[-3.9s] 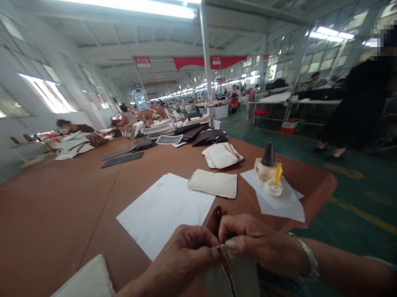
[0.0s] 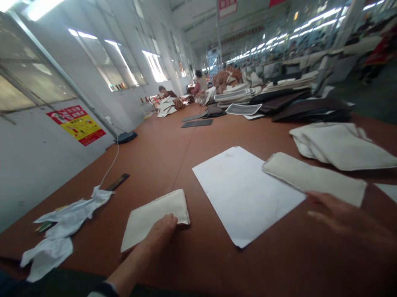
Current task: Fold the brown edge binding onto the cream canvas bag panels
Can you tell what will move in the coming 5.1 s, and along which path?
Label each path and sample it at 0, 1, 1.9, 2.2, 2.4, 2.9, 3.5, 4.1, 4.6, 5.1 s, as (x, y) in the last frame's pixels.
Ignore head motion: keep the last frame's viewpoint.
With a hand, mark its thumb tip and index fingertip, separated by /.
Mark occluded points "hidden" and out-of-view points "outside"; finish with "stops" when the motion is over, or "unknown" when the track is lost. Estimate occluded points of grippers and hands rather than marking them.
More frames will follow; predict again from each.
cream canvas pouch with brown binding: (154, 218) hidden outside outside outside outside hidden outside outside outside

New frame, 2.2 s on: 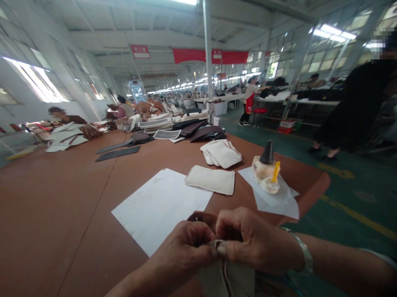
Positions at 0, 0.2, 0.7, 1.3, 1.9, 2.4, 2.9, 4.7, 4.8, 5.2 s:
cream canvas pouch with brown binding: (225, 268) (226, 271) (217, 274) (228, 273) (235, 272) (236, 272) (234, 279) (220, 144) (222, 148) (222, 148)
left hand: (229, 255)/(214, 255) (225, 254)/(215, 260) (230, 254)/(222, 262) (231, 254)/(215, 268) (222, 260)/(211, 256) (212, 253)/(216, 258) (211, 264)/(220, 263) unknown
right hand: (220, 254)/(222, 245) (223, 251)/(223, 251) (240, 280)/(232, 273) (236, 264)/(246, 269) (234, 246)/(236, 262) (226, 245)/(231, 265) (236, 260)/(232, 265) (225, 156)/(229, 157) (225, 169)/(228, 167) (225, 178)/(227, 174)

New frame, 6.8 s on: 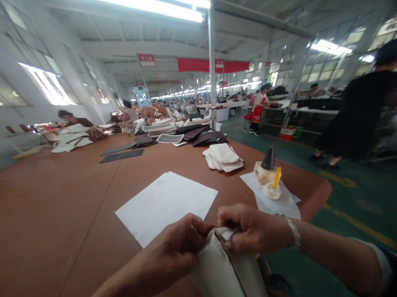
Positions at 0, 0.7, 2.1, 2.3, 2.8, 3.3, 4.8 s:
cream canvas pouch with brown binding: (226, 266) (235, 267) (235, 270) (235, 271) (241, 265) (245, 269) (236, 255)
left hand: (205, 265)/(206, 244) (224, 258)/(223, 255) (227, 235)/(225, 255) (233, 243)/(224, 259) (236, 252)/(228, 256) (236, 260)/(231, 262) (231, 220)/(222, 239)
right hand: (229, 251)/(230, 238) (230, 248)/(232, 246) (234, 249)/(234, 250) (236, 251)/(235, 254) (251, 254)/(236, 244) (243, 249)/(252, 257) (243, 207)/(229, 198)

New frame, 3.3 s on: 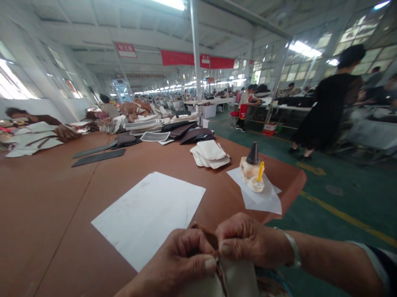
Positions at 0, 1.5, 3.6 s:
cream canvas pouch with brown binding: (226, 274) (218, 260) (213, 212)
left hand: (216, 268)/(213, 268) (212, 223)/(204, 243) (154, 220)/(152, 192)
right hand: (223, 255)/(235, 258) (223, 209)/(212, 198) (219, 168)/(214, 168)

